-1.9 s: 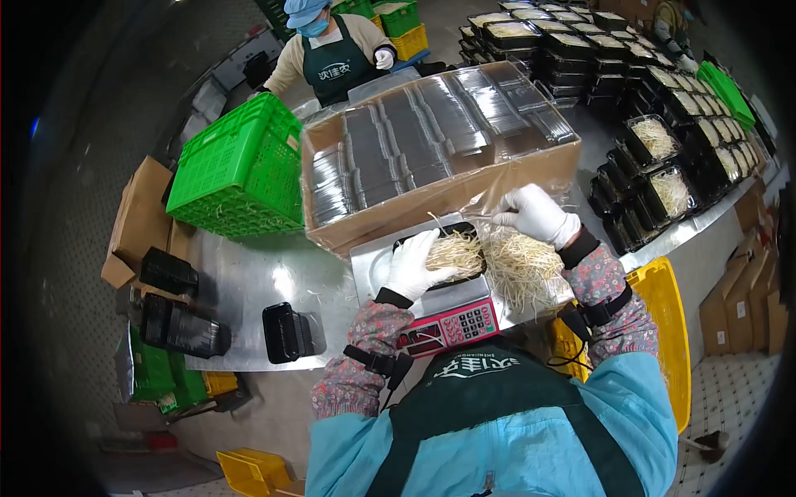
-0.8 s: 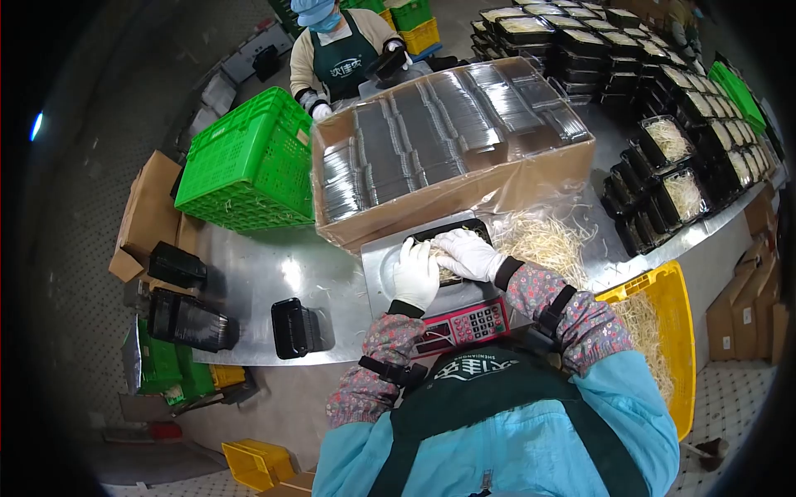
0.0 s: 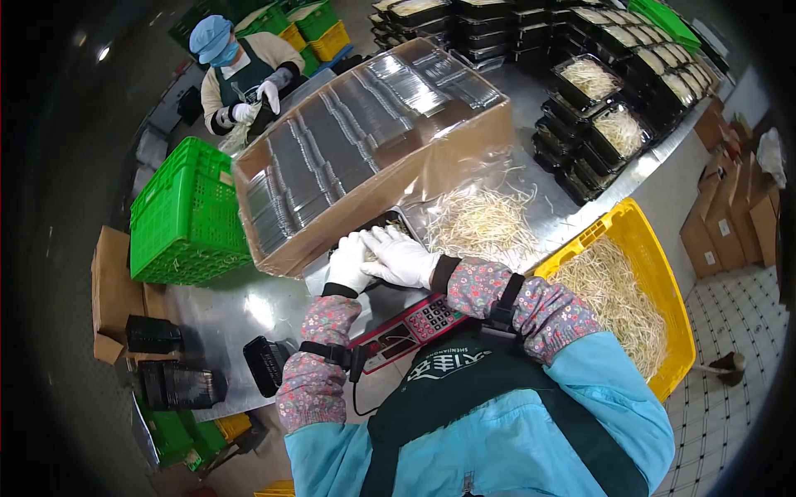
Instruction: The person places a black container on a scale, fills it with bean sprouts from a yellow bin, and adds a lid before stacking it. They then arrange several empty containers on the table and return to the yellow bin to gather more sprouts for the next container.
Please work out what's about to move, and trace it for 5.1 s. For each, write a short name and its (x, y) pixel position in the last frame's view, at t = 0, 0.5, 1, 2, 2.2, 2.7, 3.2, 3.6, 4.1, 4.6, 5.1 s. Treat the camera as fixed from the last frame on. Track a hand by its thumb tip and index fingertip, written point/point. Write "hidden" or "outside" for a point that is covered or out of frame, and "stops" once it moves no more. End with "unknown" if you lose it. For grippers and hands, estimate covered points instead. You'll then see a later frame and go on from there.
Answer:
small heap of bean sprouts: (480, 226) (482, 223) (480, 208) (495, 215) (494, 224) (488, 223) (472, 231) (477, 233) (474, 226) (459, 237) (459, 237)
left hand: (377, 258)/(367, 238) (484, 280)/(481, 215) (466, 225)/(461, 221) (485, 212)/(480, 185) (476, 212)/(472, 208) (472, 219)/(467, 202) (459, 307)/(461, 287) (387, 337)/(385, 321) (328, 267)/(309, 250) (332, 263)/(312, 244) (358, 261)/(349, 244)
right hand: (367, 269)/(365, 231) (496, 273)/(489, 215) (502, 216)/(498, 207) (513, 213)/(511, 191) (520, 204)/(521, 201) (499, 213)/(495, 190) (489, 213)/(491, 199) (495, 216)/(493, 201) (482, 207)/(482, 190) (361, 248)/(353, 232) (391, 230)/(393, 221)

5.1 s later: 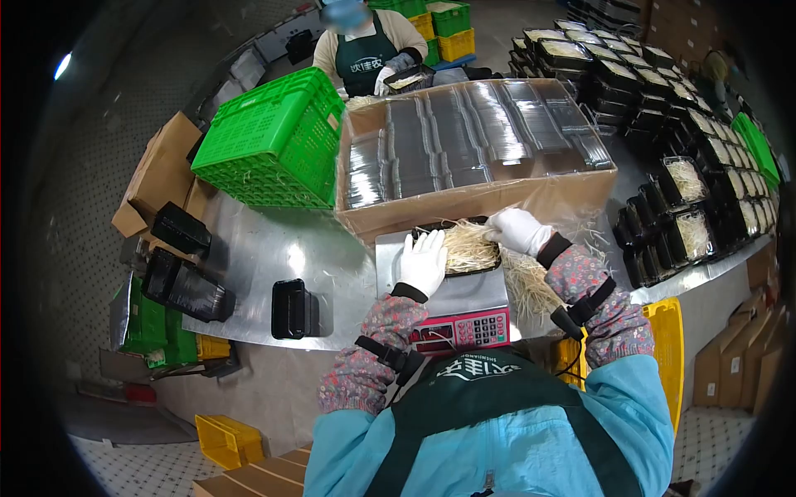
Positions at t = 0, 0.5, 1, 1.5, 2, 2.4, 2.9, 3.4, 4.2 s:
black plastic container: (458, 247) (456, 247) (456, 247) (456, 247) (456, 247) (456, 247) (468, 245) (464, 243) (450, 274)
left hand: (443, 252)/(441, 234) (390, 245)/(384, 225) (456, 246)/(455, 220) (399, 279)/(398, 273) (437, 236)/(435, 226) (415, 232)/(411, 223) (466, 249)/(468, 229) (464, 248)/(462, 229) (457, 281)/(451, 257)
right hand: (489, 238)/(492, 231) (567, 254)/(567, 257) (544, 251)/(542, 247) (536, 251)/(537, 224) (460, 258)/(472, 243) (524, 231)/(530, 230) (496, 244)/(503, 243) (470, 244)/(474, 212) (475, 246)/(488, 255)

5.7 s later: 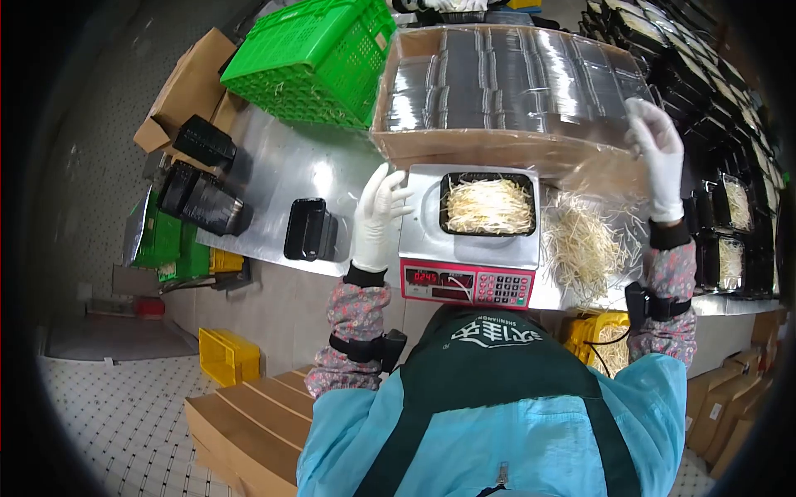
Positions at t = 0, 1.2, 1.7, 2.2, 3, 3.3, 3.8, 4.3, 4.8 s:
black plastic container: (488, 205) (486, 202) (507, 195) (693, 257) (748, 183) stops
clear plastic lid: (622, 109) (484, 201) (498, 190) (683, 249) (749, 181) stops
stack of packed sprout containers: (718, 206) (718, 206) (718, 206) (718, 206) (718, 206) (722, 212) (723, 178) (729, 150) (732, 149)
stack of packed sprout containers: (719, 263) (719, 263) (719, 263) (719, 263) (719, 263) (712, 269) (724, 230) (725, 193) (723, 188)
left hand: (383, 189)/(385, 167) (449, 177)/(447, 171) (463, 207)/(470, 195) (700, 222)/(702, 201) (672, 201)/(649, 207) (694, 206)/(679, 226) (691, 194)/(683, 178) (701, 162)/(690, 148) (697, 167)/(689, 167)
right hand: (633, 120)/(631, 105) (521, 179)/(524, 183) (542, 238)/(554, 238) (744, 291)/(746, 290) (707, 305)/(702, 303) (704, 295)/(688, 276) (720, 253)/(713, 249) (723, 216)/(723, 220) (727, 224)/(723, 228)

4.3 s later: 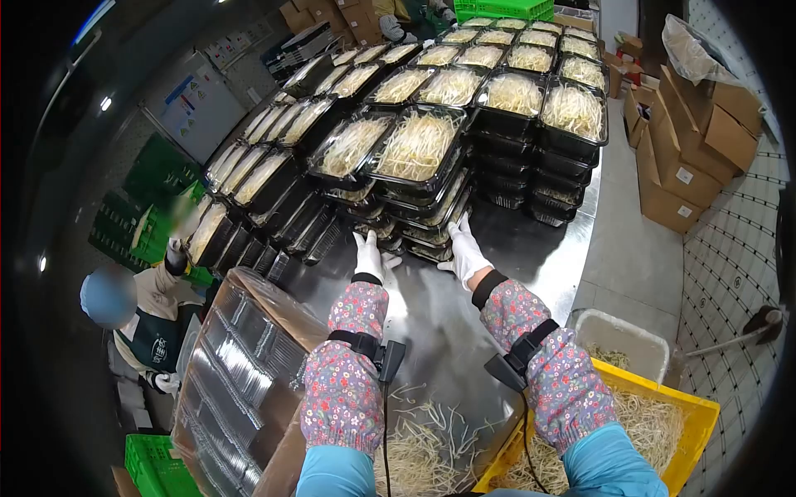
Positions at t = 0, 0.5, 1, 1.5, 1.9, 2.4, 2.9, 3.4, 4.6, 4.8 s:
black plastic container: outside outside outside outside outside outside (382, 464) (379, 454) stops
left hand: (372, 230)/(357, 230) (373, 245)/(377, 246) (317, 442)/(342, 409) outside outside outside outside outside/(583, 490) (595, 479)/(597, 484) (592, 477)/(598, 480)
right hand: (450, 223)/(461, 213) (463, 222)/(471, 219) (396, 188)/(405, 151) (414, 257)/(399, 219) outside/(185, 479) unknown

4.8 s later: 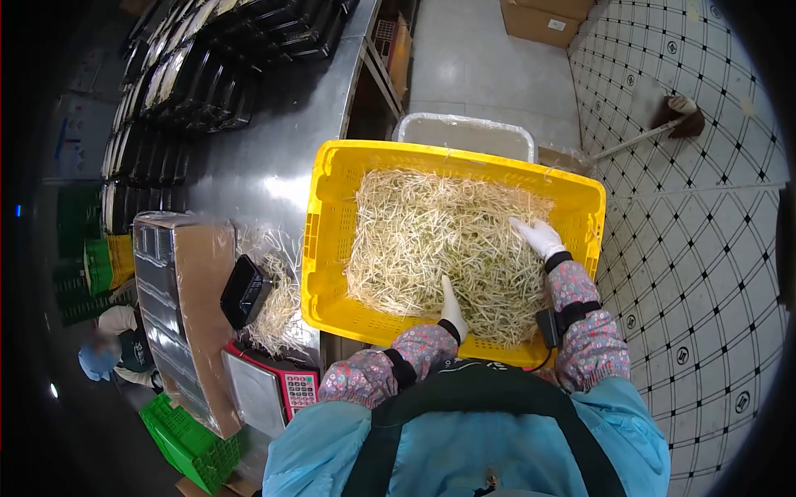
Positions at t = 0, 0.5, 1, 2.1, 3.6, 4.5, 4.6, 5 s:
left hand: (444, 276)/(472, 283) (443, 271)/(460, 280) (451, 264)/(469, 271) (371, 229)/(404, 231) (382, 260)/(379, 243) (390, 236)/(403, 241) (390, 238)/(407, 243) (383, 291)/(386, 283)
right hand: (512, 222)/(534, 225) (517, 237)/(537, 247) (526, 243)/(542, 244) (507, 268)/(518, 248) (445, 260)/(444, 222) (402, 254)/(431, 236) (386, 257)/(412, 243) (401, 266)/(415, 236)

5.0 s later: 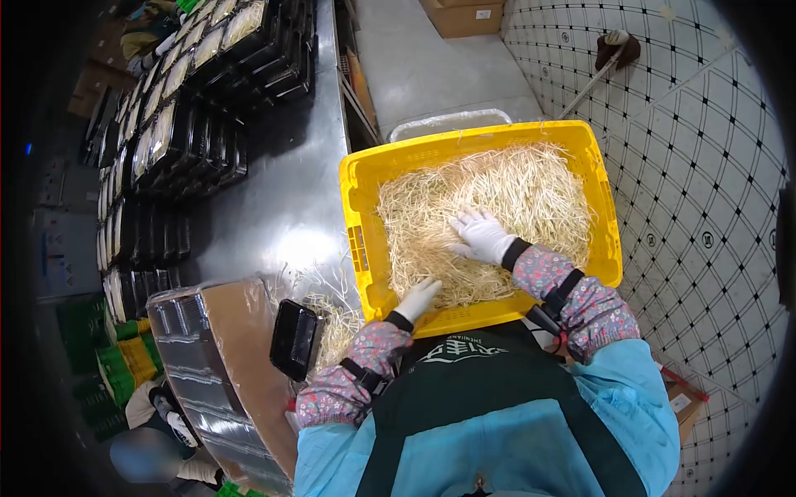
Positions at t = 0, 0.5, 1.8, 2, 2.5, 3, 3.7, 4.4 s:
black plastic container: (296, 339) (296, 339) (296, 339) (296, 339) (296, 339) (296, 339) (294, 339) (296, 389)
handful of bean sprouts: hidden (448, 243) (466, 235) (469, 235) (449, 258) (432, 255) (435, 276) (410, 280)
left hand: (442, 281)/(437, 278) (434, 271)/(428, 215) (453, 252)/(444, 220) (440, 264)/(434, 252) (430, 284)/(418, 259) (281, 353)/(263, 344) (294, 362)/(293, 361) (278, 412)/(269, 406)
right hand: (453, 248)/(453, 218) (480, 255)/(451, 211) (491, 238)/(480, 215) (506, 220)/(501, 213) (473, 242)/(454, 215) (454, 257)/(432, 200) (458, 287)/(434, 245) (433, 294)/(402, 247)

